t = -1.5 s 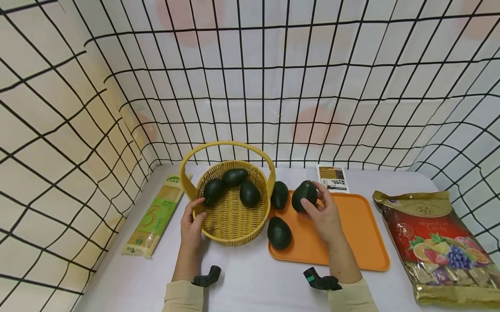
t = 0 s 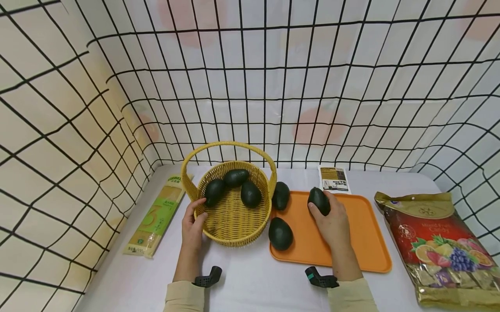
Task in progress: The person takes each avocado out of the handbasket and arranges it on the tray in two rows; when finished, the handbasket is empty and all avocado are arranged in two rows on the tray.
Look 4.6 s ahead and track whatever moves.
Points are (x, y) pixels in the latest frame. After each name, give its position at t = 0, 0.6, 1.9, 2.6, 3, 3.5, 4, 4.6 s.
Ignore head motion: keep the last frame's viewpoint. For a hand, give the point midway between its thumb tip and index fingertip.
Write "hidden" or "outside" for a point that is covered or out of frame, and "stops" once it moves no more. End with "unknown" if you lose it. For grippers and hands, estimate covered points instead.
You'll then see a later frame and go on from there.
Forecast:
dark green avocado: (319, 202) (318, 204) (316, 199) (309, 198) (301, 197) (301, 196) (316, 197) (317, 199)
right hand: (321, 198) (321, 203) (321, 200) (320, 200) (309, 197) (306, 197) (321, 197) (320, 198)

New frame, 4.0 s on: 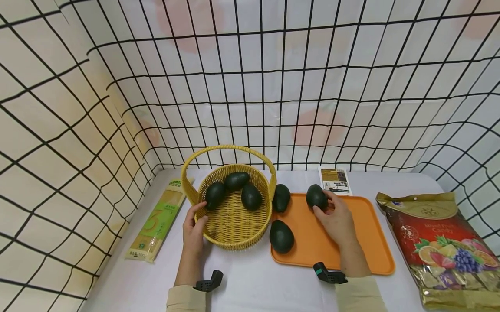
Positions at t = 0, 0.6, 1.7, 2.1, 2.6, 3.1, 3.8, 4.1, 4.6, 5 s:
right hand: (322, 199) (321, 200) (322, 199) (323, 198) (323, 198) (326, 194) (296, 196) (282, 202) (274, 207) (263, 213)

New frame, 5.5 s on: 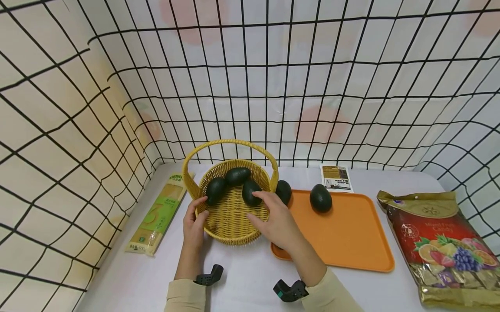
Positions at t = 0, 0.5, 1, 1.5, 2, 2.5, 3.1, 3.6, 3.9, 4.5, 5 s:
dark green avocado: (252, 192) (249, 194) (248, 191) (240, 195) (240, 206) (234, 214) (228, 217) (228, 203) (238, 196) (263, 208) (290, 211)
right hand: (253, 204) (242, 192) (243, 188) (239, 192) (236, 198) (233, 206) (229, 215) (230, 201) (241, 196) (267, 207) (295, 207)

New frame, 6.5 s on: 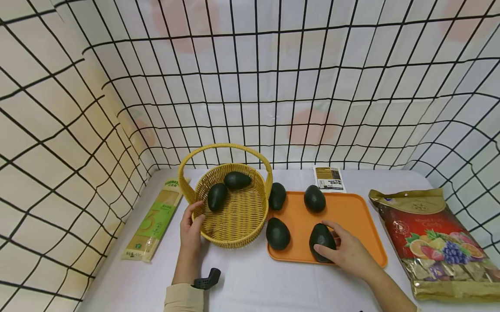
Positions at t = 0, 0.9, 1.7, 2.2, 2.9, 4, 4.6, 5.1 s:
right hand: (320, 232) (319, 233) (317, 234) (320, 234) (323, 226) (248, 227) (226, 213) (220, 203)

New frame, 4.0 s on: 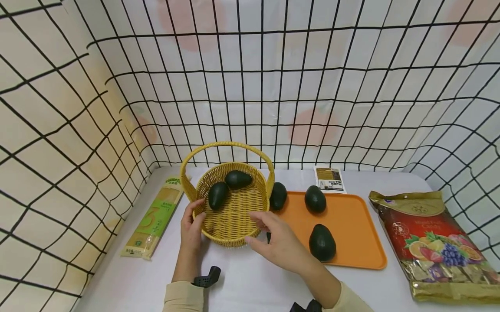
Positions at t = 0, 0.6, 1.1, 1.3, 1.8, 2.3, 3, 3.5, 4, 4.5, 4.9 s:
dark green avocado: (218, 196) (218, 196) (218, 196) (218, 195) (217, 195) (216, 196) (215, 195) (216, 195) (215, 195) (215, 193) (215, 185)
right hand: (249, 226) (228, 211) (222, 201) (217, 196) (216, 187) (222, 187) (221, 187) (221, 188) (219, 190) (218, 188) (219, 180)

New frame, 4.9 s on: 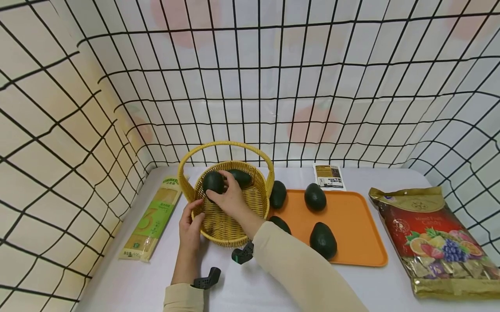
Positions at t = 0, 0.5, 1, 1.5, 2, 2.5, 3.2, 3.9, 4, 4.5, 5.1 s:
dark green avocado: (213, 185) (215, 180) (219, 192) (234, 203) (253, 206) (286, 194) (340, 187) (354, 194) (352, 196) stops
right hand: (217, 180) (219, 177) (225, 187) (238, 199) (258, 203) (292, 192) (346, 182) (360, 191) (359, 192) stops

